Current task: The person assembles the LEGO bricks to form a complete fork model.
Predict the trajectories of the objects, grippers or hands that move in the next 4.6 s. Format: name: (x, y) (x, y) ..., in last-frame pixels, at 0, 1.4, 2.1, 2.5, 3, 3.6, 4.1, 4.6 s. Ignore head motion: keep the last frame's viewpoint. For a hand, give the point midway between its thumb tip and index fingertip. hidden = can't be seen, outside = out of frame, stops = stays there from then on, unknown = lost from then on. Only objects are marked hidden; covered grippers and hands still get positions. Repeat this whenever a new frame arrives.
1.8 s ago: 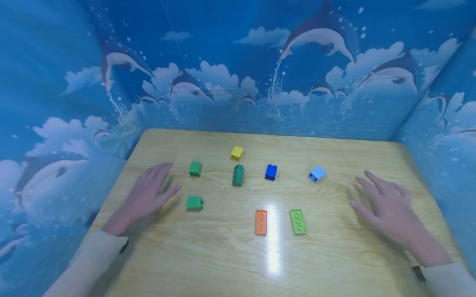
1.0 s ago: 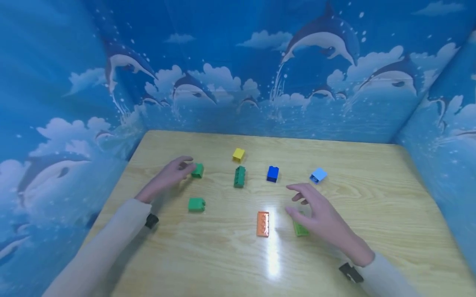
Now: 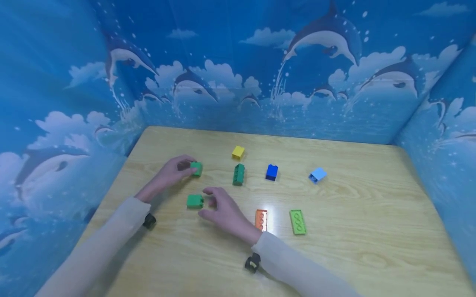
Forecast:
green square brick: (196, 169) (195, 177) stops
green square brick: (195, 201) (202, 192) (201, 175) (200, 171) (195, 171) stops
left hand: (196, 165) (194, 176) stops
right hand: (201, 201) (203, 195) (199, 176) (197, 171) (194, 170) (191, 170) (190, 171) (195, 168)

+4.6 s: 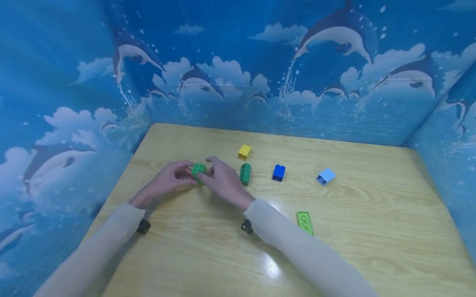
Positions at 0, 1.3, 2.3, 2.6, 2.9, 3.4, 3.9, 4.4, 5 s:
orange flat plate: (268, 222) (268, 222) (269, 223) (269, 224) (268, 218) (258, 208) (256, 211) (253, 214) (255, 215)
lime green flat plate: (304, 224) (304, 224) (306, 222) (306, 221) (305, 218) (303, 214) (303, 219) stops
left hand: (196, 175) (232, 205) (272, 225) (275, 227) (273, 220) (263, 211) (260, 213) (257, 216) (259, 218)
right hand: (201, 167) (281, 187) (301, 219) (301, 220) (301, 217) (303, 210) (303, 213) (302, 218) (302, 221)

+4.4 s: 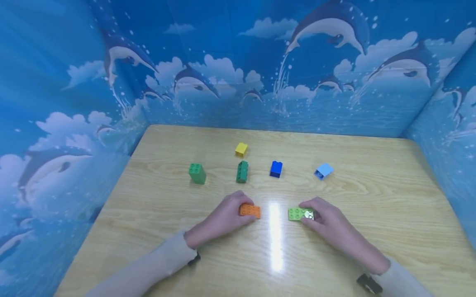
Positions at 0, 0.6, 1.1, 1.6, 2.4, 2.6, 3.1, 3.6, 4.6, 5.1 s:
orange flat plate: (250, 211) (252, 212) (256, 210) (257, 211) (261, 212) stops
lime green flat plate: (300, 214) (299, 216) (298, 216) (297, 216) (285, 214) stops
right hand: (300, 213) (299, 217) (298, 217) (301, 217) (289, 216) (289, 216) (288, 214) (317, 182) (327, 170) (327, 171)

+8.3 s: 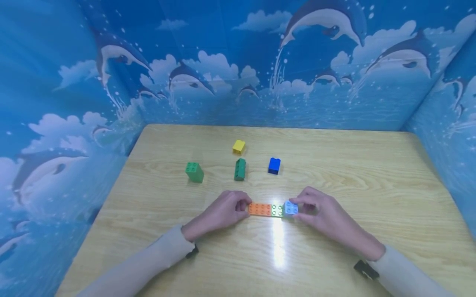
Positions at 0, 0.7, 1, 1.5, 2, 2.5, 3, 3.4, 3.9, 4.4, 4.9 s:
dark blue square brick: (274, 166) (274, 166) (274, 166) (274, 166) (274, 166) (274, 166) (273, 169) (273, 170) (274, 174) (275, 180) (272, 195)
right hand: (293, 211) (292, 211) (291, 204) (296, 180) (286, 164) (275, 161) (274, 164) (273, 167) (276, 169) (277, 178) (272, 195)

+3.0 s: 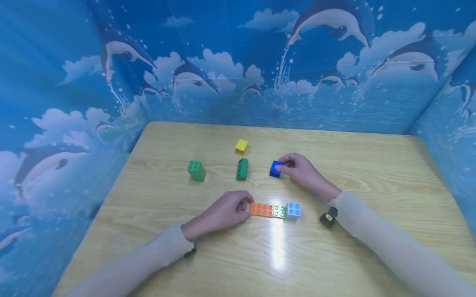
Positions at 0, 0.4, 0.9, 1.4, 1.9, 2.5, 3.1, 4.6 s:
dark blue square brick: (276, 169) (276, 171) (277, 174) (278, 180) (275, 196) (275, 206) (276, 208) (275, 210)
left hand: (252, 210) (252, 209) (252, 209) (252, 210) (252, 209) (251, 209) (252, 210) (249, 193)
right hand: (277, 165) (276, 167) (279, 169) (280, 178) (275, 195) (273, 207) (275, 209) (273, 211)

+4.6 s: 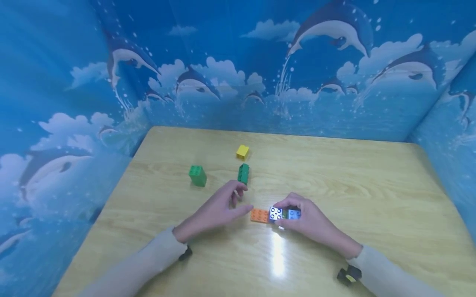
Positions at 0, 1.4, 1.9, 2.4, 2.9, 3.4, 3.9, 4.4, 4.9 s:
yellow square brick: (242, 152) (244, 150) (243, 146) (244, 146) (250, 158) (251, 178) (252, 198) (255, 208) (256, 210)
left hand: (249, 197) (247, 147) (245, 145) (245, 142) (250, 155) (252, 177) (254, 197) (257, 208) (257, 210)

